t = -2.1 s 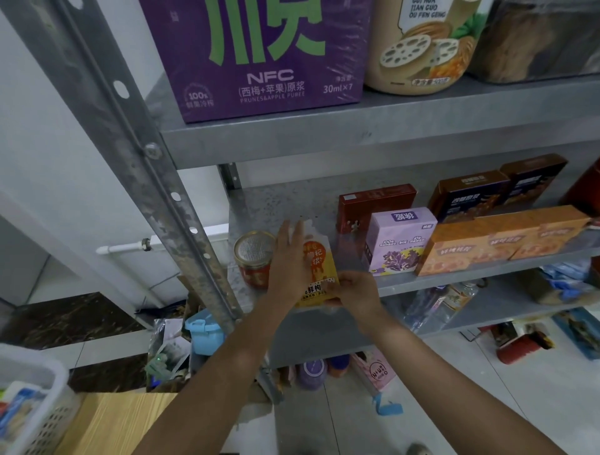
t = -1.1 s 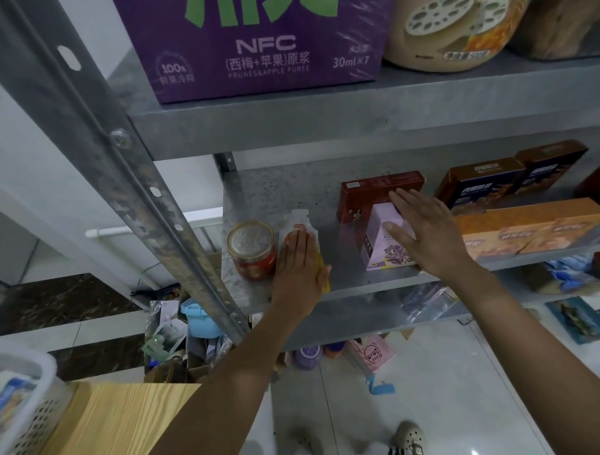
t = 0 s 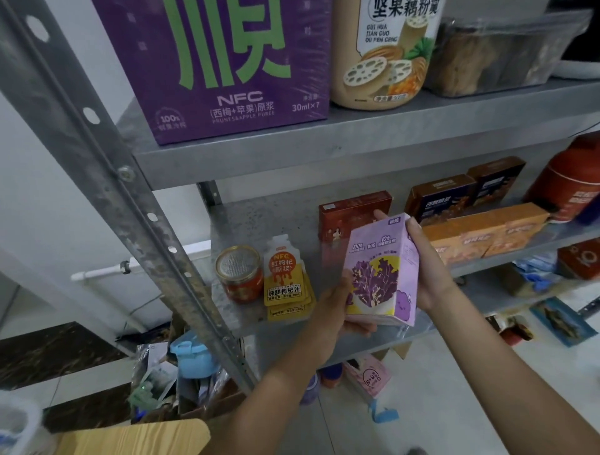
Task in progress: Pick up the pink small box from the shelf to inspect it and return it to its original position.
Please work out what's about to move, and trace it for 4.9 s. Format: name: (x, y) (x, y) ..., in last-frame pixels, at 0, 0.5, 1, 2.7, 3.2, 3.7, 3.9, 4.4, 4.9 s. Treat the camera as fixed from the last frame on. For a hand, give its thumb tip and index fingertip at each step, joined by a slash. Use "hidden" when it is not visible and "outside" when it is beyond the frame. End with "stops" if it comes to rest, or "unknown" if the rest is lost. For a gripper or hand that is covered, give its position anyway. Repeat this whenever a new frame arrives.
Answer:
small lilac-pink box: (380, 270) (373, 273) (368, 266) (365, 279) (364, 281) (362, 283) (359, 269) (369, 274) (390, 259)
left hand: (351, 272)/(368, 288) (378, 306)/(373, 273) (358, 292)/(362, 284) (389, 313)/(353, 295) unknown
right hand: (398, 225)/(368, 223) (373, 223)/(361, 232) (376, 246)/(362, 243) (366, 237)/(348, 266) unknown

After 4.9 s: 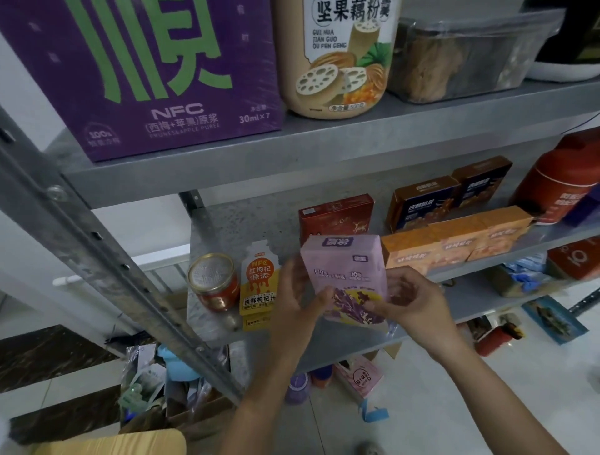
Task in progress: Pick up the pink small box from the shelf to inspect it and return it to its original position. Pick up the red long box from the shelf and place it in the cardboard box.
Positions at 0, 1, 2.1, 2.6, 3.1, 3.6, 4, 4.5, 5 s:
small lilac-pink box: (346, 280) (352, 261) (322, 255) stops
long red box with deer picture: (336, 219) (336, 219) (335, 220) (334, 203) (339, 203) (351, 220) (357, 225) (369, 260) (392, 272)
left hand: (342, 287)/(313, 255) (347, 254)/(343, 223) (313, 278)/(315, 231) (318, 231)/(279, 214) (304, 244)/(288, 211) (293, 255)/(286, 223) (303, 246)/(285, 225) (311, 260)/(314, 257) (335, 274)/(339, 264)
right hand: (362, 307)/(375, 280) (357, 275)/(358, 228) (367, 215)/(360, 203) (372, 212)/(368, 187) (385, 203)/(381, 181) (403, 220)/(414, 189) (423, 214)/(408, 187) (442, 251)/(406, 241) (458, 265)/(418, 257)

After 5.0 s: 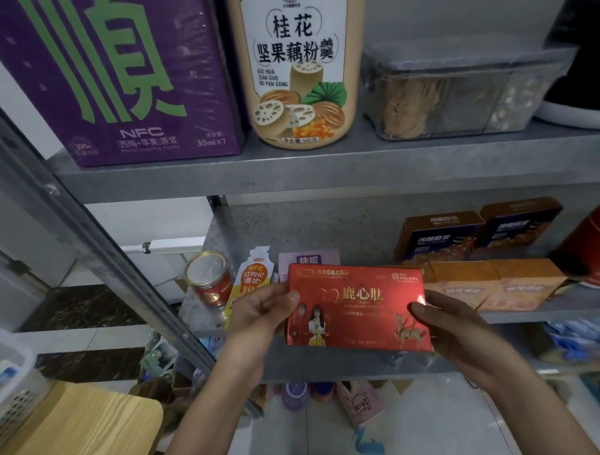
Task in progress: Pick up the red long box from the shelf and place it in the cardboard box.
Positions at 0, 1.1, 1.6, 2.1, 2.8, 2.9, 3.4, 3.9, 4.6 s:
long red box with deer picture: (359, 307) (378, 306) (376, 311) (380, 322) (417, 399) (417, 395) outside hidden outside
left hand: (296, 297)/(303, 288) (297, 289)/(303, 261) (326, 326)/(325, 287) (329, 342)/(326, 305) (406, 371)/(408, 349) (419, 363)/(407, 343) outside unknown
right hand: (412, 317)/(395, 297) (444, 314)/(426, 266) (444, 279)/(410, 302) (425, 328)/(434, 304) (461, 388)/(476, 349) (471, 409)/(494, 370) outside unknown

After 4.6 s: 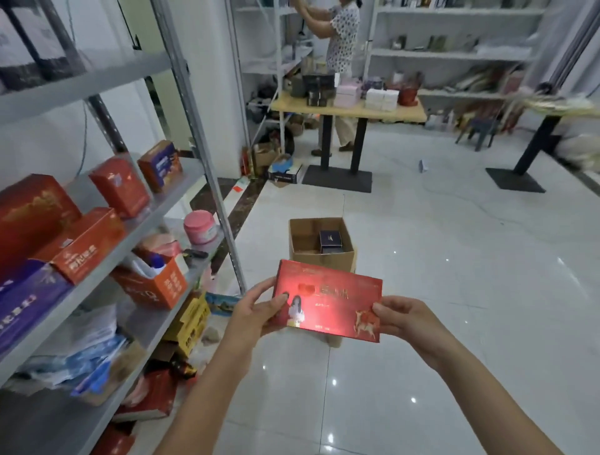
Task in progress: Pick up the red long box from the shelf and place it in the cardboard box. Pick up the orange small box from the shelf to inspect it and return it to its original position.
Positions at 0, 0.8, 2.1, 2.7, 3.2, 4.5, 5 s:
long red box with deer picture: (328, 300) (319, 231) (337, 261) (341, 261) (341, 261) hidden hidden
left hand: (286, 296)/(282, 278) (328, 191)/(309, 193) (342, 229)/(332, 223) (335, 218)/(326, 219) (304, 205)/(287, 201) unknown
right hand: (372, 308)/(366, 307) (333, 233)/(346, 218) (340, 231)/(350, 227) (337, 238)/(352, 227) (330, 206)/(335, 196) outside unknown

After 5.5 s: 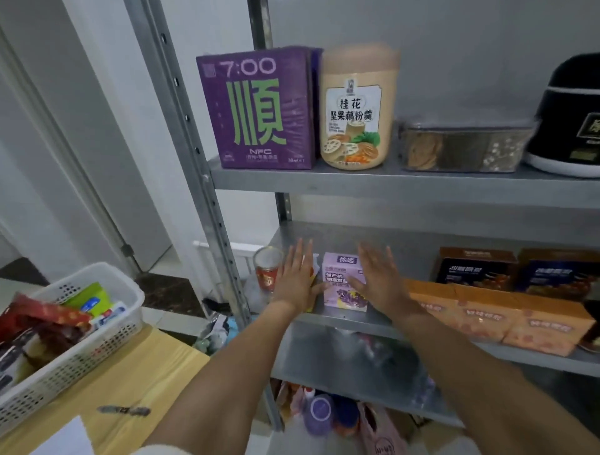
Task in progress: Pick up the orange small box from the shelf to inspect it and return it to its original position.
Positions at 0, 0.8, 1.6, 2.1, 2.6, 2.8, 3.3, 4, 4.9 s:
small lilac-pink box: (343, 281) (351, 284) (357, 284) stops
small orange box: (429, 302) (429, 302) (417, 305) (418, 302) (437, 294) (440, 295) (471, 298) (452, 282) (419, 329)
left hand: (330, 278)/(308, 239) (345, 277)/(342, 267) (353, 274)/(362, 248) (387, 280)/(379, 235) (429, 256)/(416, 268) (413, 256)/(424, 280) (453, 272)/(451, 295) (446, 323)/(441, 287) (402, 312)/(399, 322)
right hand: (347, 272)/(360, 241) (368, 281)/(369, 256) (422, 303)/(417, 278) (420, 305)/(424, 284) (431, 276)/(437, 263) (462, 268)/(454, 258) (484, 276)/(458, 272) (484, 290)/(462, 278) (443, 320)/(431, 340)

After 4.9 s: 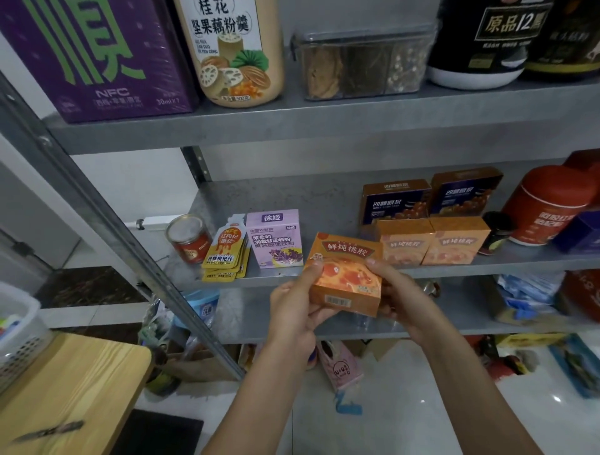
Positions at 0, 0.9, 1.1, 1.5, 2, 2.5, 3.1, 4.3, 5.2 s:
small orange box: (345, 274) (357, 263) (356, 267) (367, 287) (362, 274) (370, 244) (360, 248) stops
small orange box: (403, 242) (403, 242) (403, 242) (403, 242) (403, 242) (403, 242) (403, 242) (451, 276) (449, 273)
left hand: (326, 262)/(326, 272) (341, 287)/(332, 252) (347, 283)/(334, 263) (365, 300)/(349, 225) (353, 277)/(344, 243) (353, 248)/(359, 212) (341, 257)/(338, 212) (435, 243)/(407, 245) (443, 234)/(449, 260)
right hand: (364, 261)/(357, 282) (393, 240)/(376, 273) (371, 269)/(370, 250) (367, 299)/(376, 264) (375, 304)/(377, 269) (378, 269)/(384, 229) (403, 247)/(408, 200) (449, 245)/(451, 239) (440, 244)/(425, 251)

